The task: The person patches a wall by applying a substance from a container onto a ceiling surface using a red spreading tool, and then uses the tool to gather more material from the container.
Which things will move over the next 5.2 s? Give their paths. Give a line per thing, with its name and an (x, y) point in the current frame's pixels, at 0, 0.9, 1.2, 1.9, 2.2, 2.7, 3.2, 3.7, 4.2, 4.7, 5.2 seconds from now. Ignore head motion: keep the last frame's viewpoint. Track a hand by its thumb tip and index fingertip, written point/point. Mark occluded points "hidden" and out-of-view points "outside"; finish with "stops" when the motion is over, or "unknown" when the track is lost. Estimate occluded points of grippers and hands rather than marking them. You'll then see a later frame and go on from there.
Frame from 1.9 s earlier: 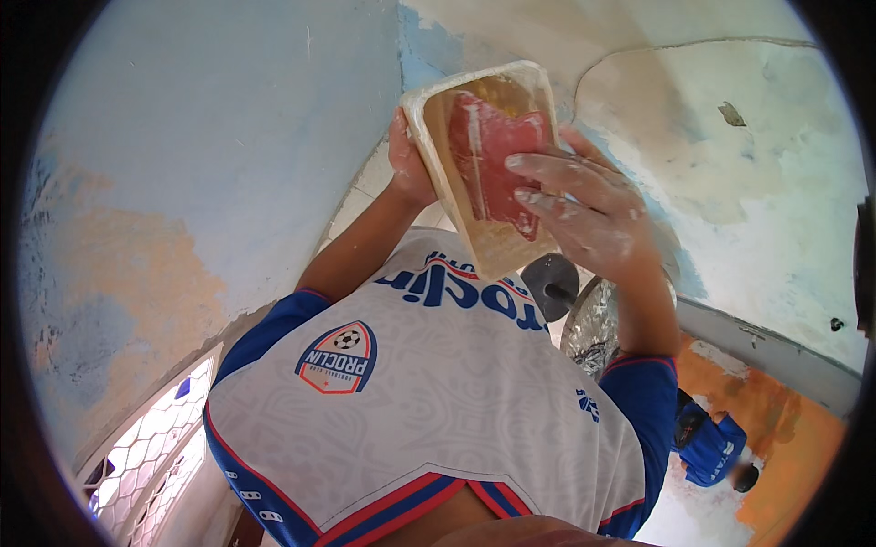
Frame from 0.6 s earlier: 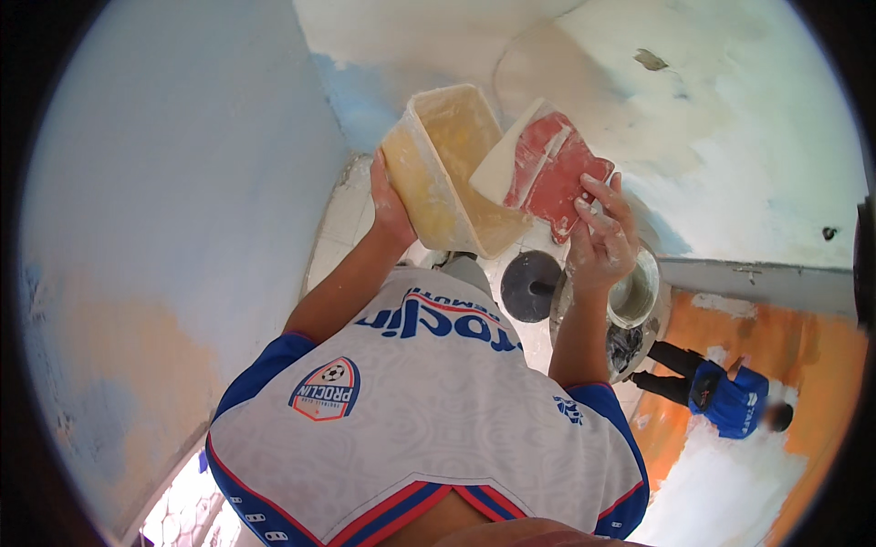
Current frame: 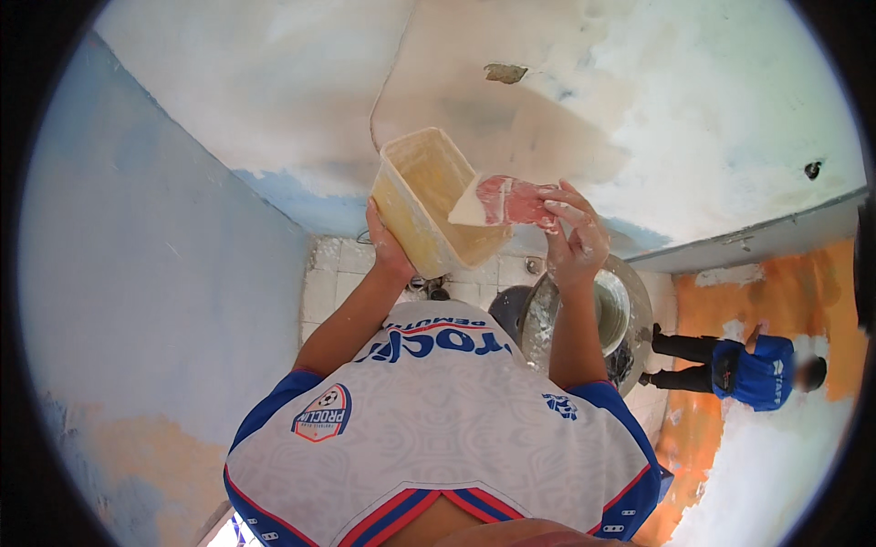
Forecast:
yellowish rectangular plastic tub: (435, 202) (425, 191) (415, 191) (388, 185) (381, 188) (395, 194) (383, 210) (382, 214) (378, 210) (388, 211) (385, 213)
red plastic putty spreader: (509, 201) (621, 131) (617, 131) (585, 124) (546, 132) (549, 130) (550, 119) (614, 98) (661, 110) (616, 101) (586, 114)
left hand: (368, 199)/(412, 179) (359, 190)/(390, 165) (352, 192)/(382, 167) (334, 195)/(360, 164) (331, 201)/(355, 171) (350, 205)/(371, 175) (335, 230)/(354, 199) stops
right hand: (544, 212)/(547, 203) (631, 144)/(636, 136) (627, 145)/(630, 137) (602, 139)/(606, 133) (581, 142)/(584, 134) (575, 141)/(580, 134) (579, 132)/(585, 124) (642, 115)/(650, 109) (672, 129)/(677, 124) (628, 113)/(633, 106) (604, 120)/(614, 116)

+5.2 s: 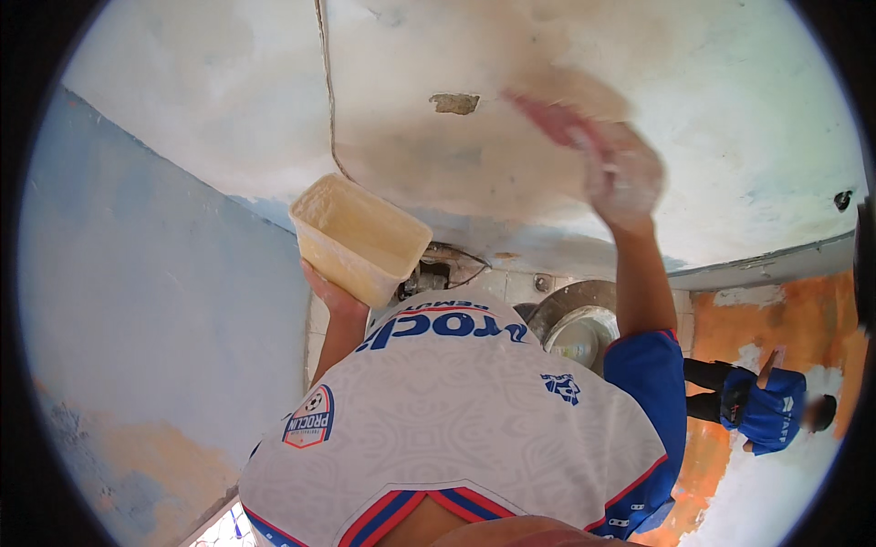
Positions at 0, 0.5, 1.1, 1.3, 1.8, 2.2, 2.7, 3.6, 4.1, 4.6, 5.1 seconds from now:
yellowish rectangular plastic tub: (359, 239) (363, 239) (369, 239) (364, 240) (353, 247) (355, 248) (361, 252) (356, 215) (322, 222) (279, 265) (298, 252)
red plastic putty spreader: (554, 120) (574, 125) (682, 60) (598, 84) (679, 48) (629, 28) outside outside (288, 247) (237, 279) (293, 268)
right hand: (580, 126)/(591, 120) (621, 116)/(628, 106) (700, 71)/(708, 61) (647, 70)/(652, 55) (704, 63)/(710, 55) (668, 34)/(674, 20) outside outside (308, 249)/(303, 238) (253, 284)/(248, 276) (312, 270)/(324, 262)

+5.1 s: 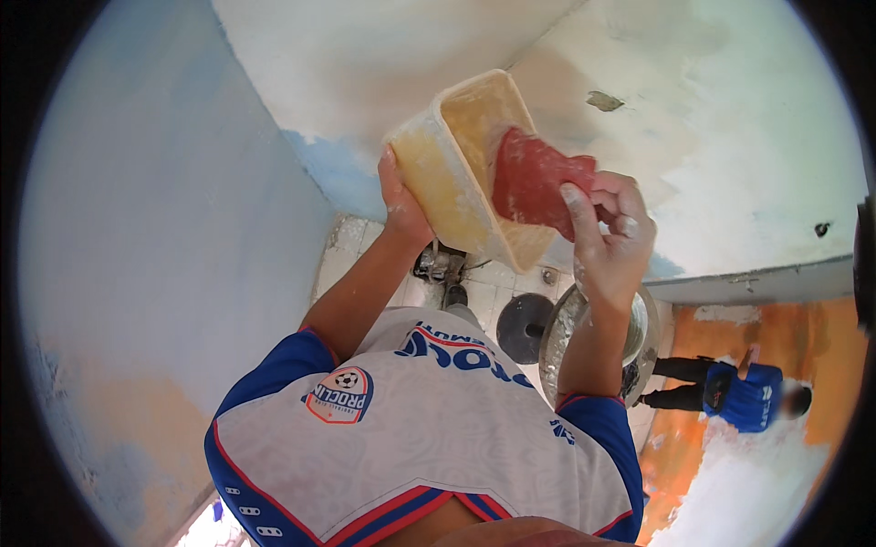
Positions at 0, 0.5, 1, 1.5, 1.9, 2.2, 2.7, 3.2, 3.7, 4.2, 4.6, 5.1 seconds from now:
yellowish rectangular plastic tub: (471, 172) (536, 131) (567, 114) (584, 113) (563, 131) (552, 131) (551, 132) (560, 140) (551, 153) (560, 163) (557, 163) (548, 170)
red plastic putty spreader: (537, 181) (616, 156) (644, 136) (706, 94) (774, 76) (754, 59) (743, 56) (702, 42) (764, 76) (708, 69) (695, 76) (737, 83)
left hand: (383, 144)/(443, 121) (454, 105)/(502, 90) (494, 89)/(532, 72) (514, 94)/(547, 72) (492, 126)/(516, 100) (482, 130)/(506, 100) (481, 135)/(507, 105) (492, 136)/(521, 110) (483, 150)/(514, 124) (496, 154)/(529, 133) (490, 155)/(523, 135) (481, 160)/(515, 140)
right hand: (570, 185)/(584, 182) (633, 175)/(642, 171) (664, 145)/(668, 141) (728, 110)/(738, 100) (790, 95)/(799, 95) (767, 75)/(777, 77) (751, 70)/(763, 73) (724, 58)/(736, 54) (769, 90)/(781, 91) (735, 79)/(742, 67) (719, 83)/(726, 68) (749, 95)/(755, 85)

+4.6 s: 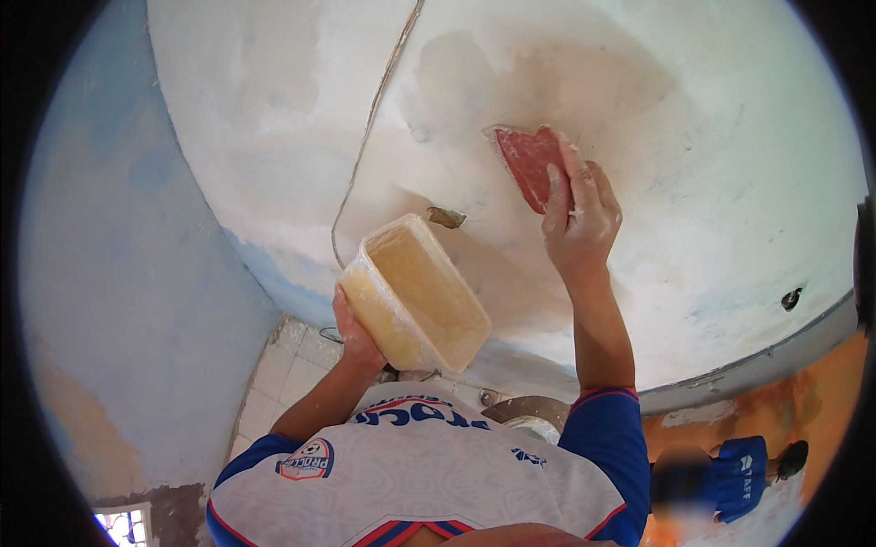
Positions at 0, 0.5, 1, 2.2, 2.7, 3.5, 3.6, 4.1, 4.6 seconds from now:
yellowish rectangular plastic tub: (413, 294) (405, 301) (385, 305) hidden (309, 315) (301, 306) (300, 307) (307, 321) (321, 318)
red plastic putty spreader: (531, 165) (611, 153) (538, 168) (634, 144) (721, 130) (704, 121) (742, 125) (712, 148) (539, 244)
left hand: (337, 288)/(379, 266) (331, 292)/(373, 271) (311, 304)/(350, 280) unknown
right hand: (574, 163)/(579, 136) (631, 164)/(642, 146) (579, 166)/(592, 148) (664, 163)/(675, 151) (732, 154)/(743, 151) (726, 140)/(740, 139) (752, 149)/(769, 151) (728, 173)/(748, 172) (576, 267)/(600, 246)

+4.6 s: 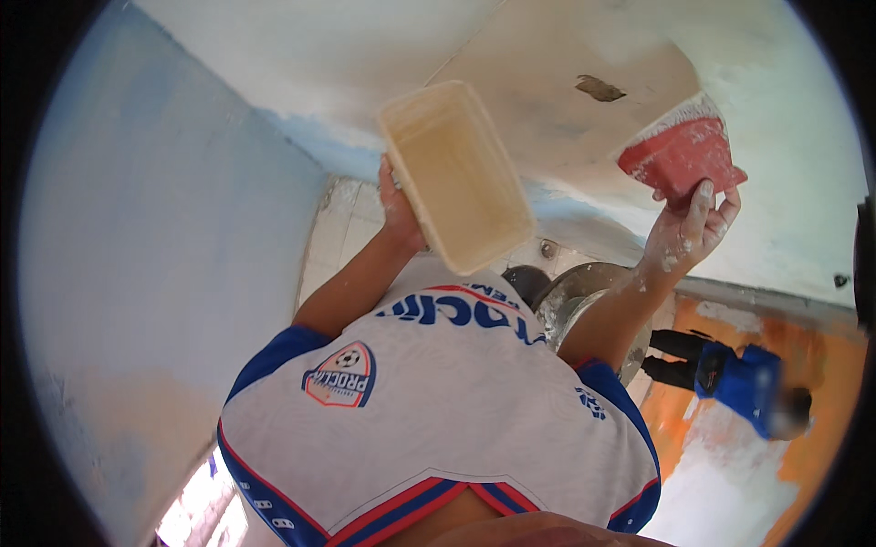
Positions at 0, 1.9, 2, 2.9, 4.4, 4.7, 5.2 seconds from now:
yellowish rectangular plastic tub: (456, 176) (276, 251) (276, 252) hidden (294, 234) (326, 222) (362, 206)
red plastic putty spreader: (680, 155) (221, 280) (221, 279) (249, 271) (283, 236) (317, 221) (364, 188)
left hand: (380, 158)/(439, 136) (216, 254)/(244, 209) (216, 253)/(244, 209) unknown
right hand: (706, 184)/(720, 173) (245, 302)/(222, 284) (243, 297)/(221, 281) (268, 292)/(259, 270) (317, 260)/(300, 234) (350, 237)/(328, 208) (395, 208)/(372, 174)

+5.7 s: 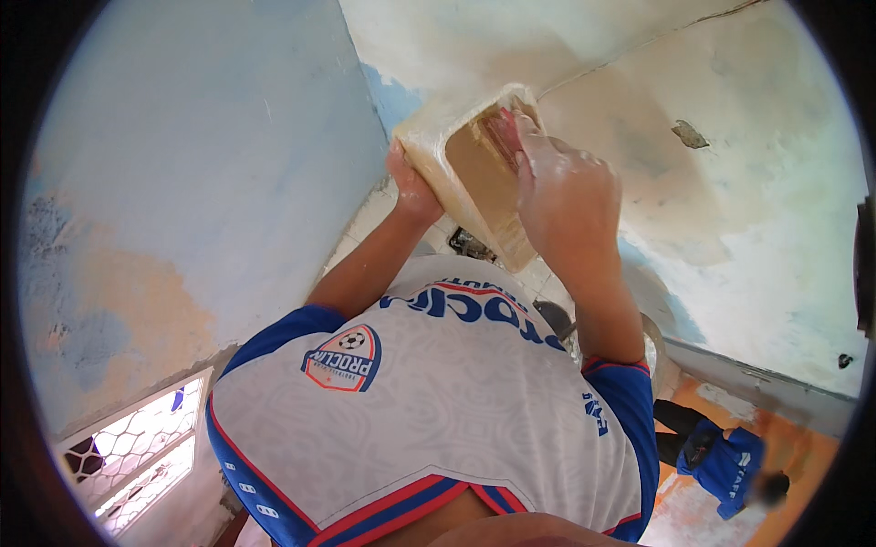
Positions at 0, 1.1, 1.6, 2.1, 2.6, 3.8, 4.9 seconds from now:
yellowish rectangular plastic tub: (476, 168) (423, 87) (389, 73) (378, 76) (378, 73) (368, 65) (471, 125)
red plastic putty spreader: (505, 135) (412, 45) (384, 35) (350, 52) (369, 29) (363, 29) (469, 73)
left hand: (387, 133)/(444, 108) (355, 57)/(404, 44) (331, 44)/(384, 31) (321, 45)/(376, 32) (325, 45)/(377, 33) (319, 45)/(368, 25) (400, 80)/(466, 69)
right hand: (526, 161)/(515, 123) (424, 63)/(424, 40) (391, 54)/(395, 35) (370, 62)/(369, 43) (379, 47)/(379, 27) (368, 46)/(372, 26) (475, 106)/(473, 79)

